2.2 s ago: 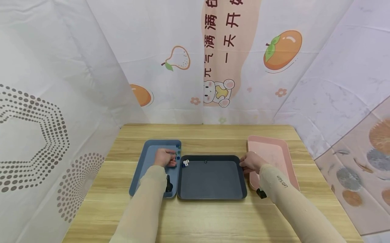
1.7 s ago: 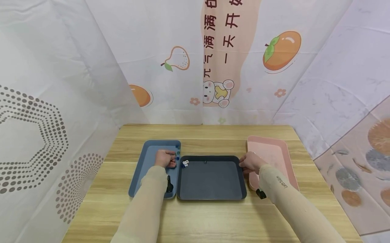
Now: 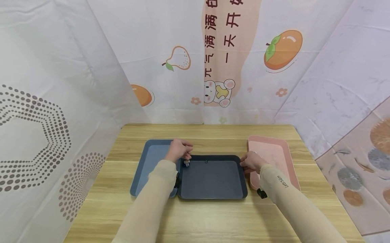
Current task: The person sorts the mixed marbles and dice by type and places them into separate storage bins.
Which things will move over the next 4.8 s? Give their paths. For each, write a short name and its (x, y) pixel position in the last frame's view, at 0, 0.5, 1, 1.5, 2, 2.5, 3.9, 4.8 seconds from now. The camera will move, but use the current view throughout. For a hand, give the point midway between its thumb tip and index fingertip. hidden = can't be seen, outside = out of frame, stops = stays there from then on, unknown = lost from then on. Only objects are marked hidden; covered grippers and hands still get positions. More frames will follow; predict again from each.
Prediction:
left hand: (191, 147) (197, 153) (201, 157) (202, 160) (205, 162) (206, 163) (207, 163) (192, 146)

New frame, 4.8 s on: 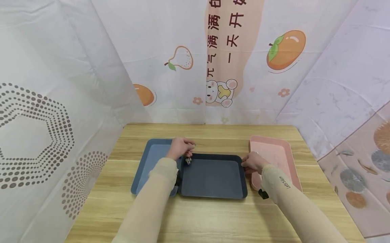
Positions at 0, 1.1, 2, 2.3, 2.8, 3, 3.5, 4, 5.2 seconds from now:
left hand: (194, 146) (172, 150) (175, 153) (176, 153) (176, 153) (176, 153) (172, 151) (174, 149) (179, 175)

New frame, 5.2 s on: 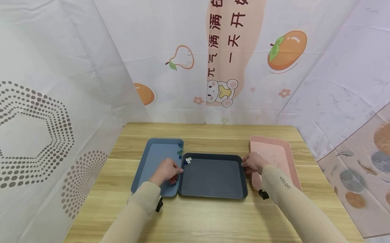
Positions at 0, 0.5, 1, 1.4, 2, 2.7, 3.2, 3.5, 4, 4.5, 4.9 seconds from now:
right hand: (242, 166) (242, 165) (241, 163) (238, 147) (213, 160) (201, 162) (195, 162) (192, 162) (189, 162) stops

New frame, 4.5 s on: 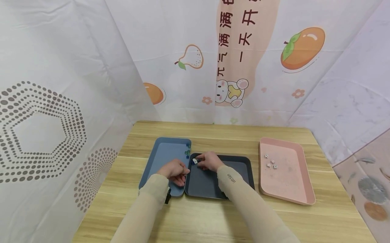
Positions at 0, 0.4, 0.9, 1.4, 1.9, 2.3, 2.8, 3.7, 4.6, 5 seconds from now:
white die: (197, 159) (197, 160) (198, 161) (199, 162) (199, 163) (205, 162) (222, 152) (261, 147) (270, 156) (269, 156)
right hand: (195, 164) (195, 164) (197, 165) (197, 165) (197, 166) (203, 164) (220, 153) (262, 151) (270, 159) (268, 160)

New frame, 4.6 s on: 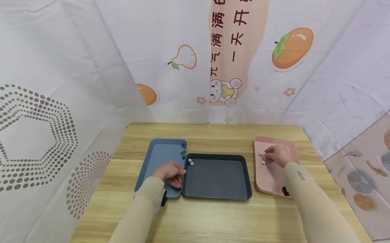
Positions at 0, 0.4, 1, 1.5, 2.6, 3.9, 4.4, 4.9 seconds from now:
right hand: (265, 156) (263, 157) (263, 160) (264, 156) (220, 150) (195, 162) (192, 164) (189, 164)

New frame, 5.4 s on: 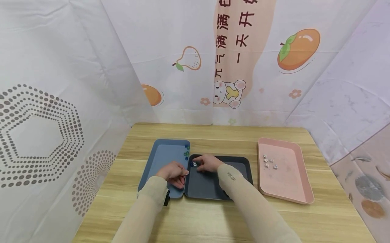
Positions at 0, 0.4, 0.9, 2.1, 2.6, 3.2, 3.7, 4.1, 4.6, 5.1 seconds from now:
white die: (193, 161) (199, 163) (204, 167) (227, 160) (248, 153) (270, 158) (276, 160) (279, 163) (279, 165) hidden
right hand: (193, 167) (197, 167) (200, 169) (224, 162) (247, 156) (269, 160) (277, 163) (279, 166) (280, 168) (277, 161)

